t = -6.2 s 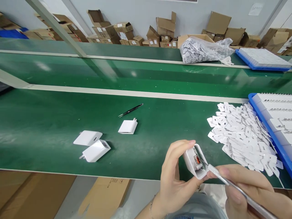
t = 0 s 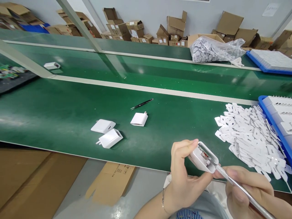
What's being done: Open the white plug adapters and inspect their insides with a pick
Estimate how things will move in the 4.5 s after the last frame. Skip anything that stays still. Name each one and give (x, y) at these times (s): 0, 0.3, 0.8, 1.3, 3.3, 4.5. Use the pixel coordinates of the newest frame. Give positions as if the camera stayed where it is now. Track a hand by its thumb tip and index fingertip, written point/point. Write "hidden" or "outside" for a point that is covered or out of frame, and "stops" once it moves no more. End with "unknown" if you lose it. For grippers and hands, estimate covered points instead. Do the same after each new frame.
white plug adapter: (203, 158) (204, 156) (202, 152) (203, 153) (201, 157) (203, 160)
silver metal pick: (242, 190) (251, 184) (245, 186) (246, 188) (247, 184) (249, 164)
left hand: (209, 163)/(200, 144) (213, 163)/(201, 143) (207, 158)/(200, 139) (208, 159)/(201, 140) (211, 174)/(193, 140) (211, 173)/(196, 144)
right hand: (228, 184)/(228, 190) (237, 181)/(234, 186) (231, 178)/(230, 185) (231, 181)/(228, 183) (239, 188)/(236, 183) (231, 164)/(241, 164)

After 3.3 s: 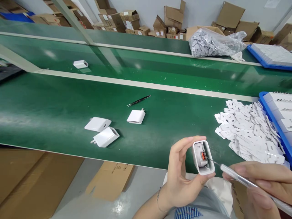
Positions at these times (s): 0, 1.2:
silver metal pick: (251, 185) (255, 166)
right hand: (243, 189)/(239, 184) (235, 165)/(247, 166)

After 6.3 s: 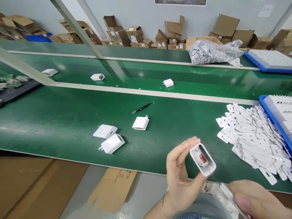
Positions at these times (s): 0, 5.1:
white plug adapter: (203, 160) (197, 129)
white plug adapter: (168, 83) (216, 189)
left hand: (210, 170)/(189, 146) outside/(213, 152)

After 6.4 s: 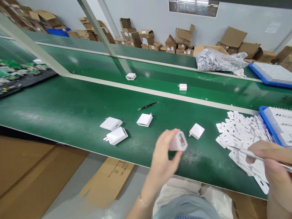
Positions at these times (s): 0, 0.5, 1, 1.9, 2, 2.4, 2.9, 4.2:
white plug adapter: (197, 131) (197, 131) (191, 117) (191, 152) (189, 151) (211, 150) (216, 155) (226, 169)
silver metal pick: (258, 158) (212, 135) (208, 132) stops
white plug adapter: (178, 142) (154, 119) stops
white plug adapter: (183, 87) (183, 87) (193, 87) (196, 124) stops
white slotted cover plate: hidden hidden hidden (219, 126) (221, 126) (231, 145) (217, 155) (230, 171)
left hand: (176, 146)/(177, 130) (184, 126)/(182, 115) (190, 128)/(186, 106) (193, 157)/(190, 136) (190, 156)/(188, 138) (212, 160)/(210, 137) (216, 166)/(218, 153) (225, 176)/(234, 190)
right hand: (250, 157)/(245, 156) (216, 126)/(208, 126) (188, 92)/(189, 88) (222, 130)/(218, 128) (223, 127)/(220, 127) (230, 136)/(221, 135) (215, 152)/(205, 141) (226, 159)/(207, 146)

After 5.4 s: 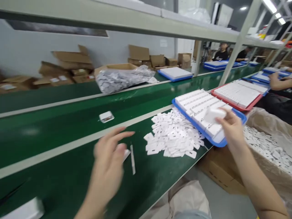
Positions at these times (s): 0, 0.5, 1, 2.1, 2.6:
white plug adapter: (106, 117) (106, 117) (130, 114) (135, 111) (150, 143)
white slotted cover plate: hidden hidden hidden (157, 137) (147, 149)
left hand: (120, 146)/(131, 138) (110, 119)/(104, 122) (130, 116)/(130, 111) (126, 109)/(125, 104) (108, 175)/(103, 147)

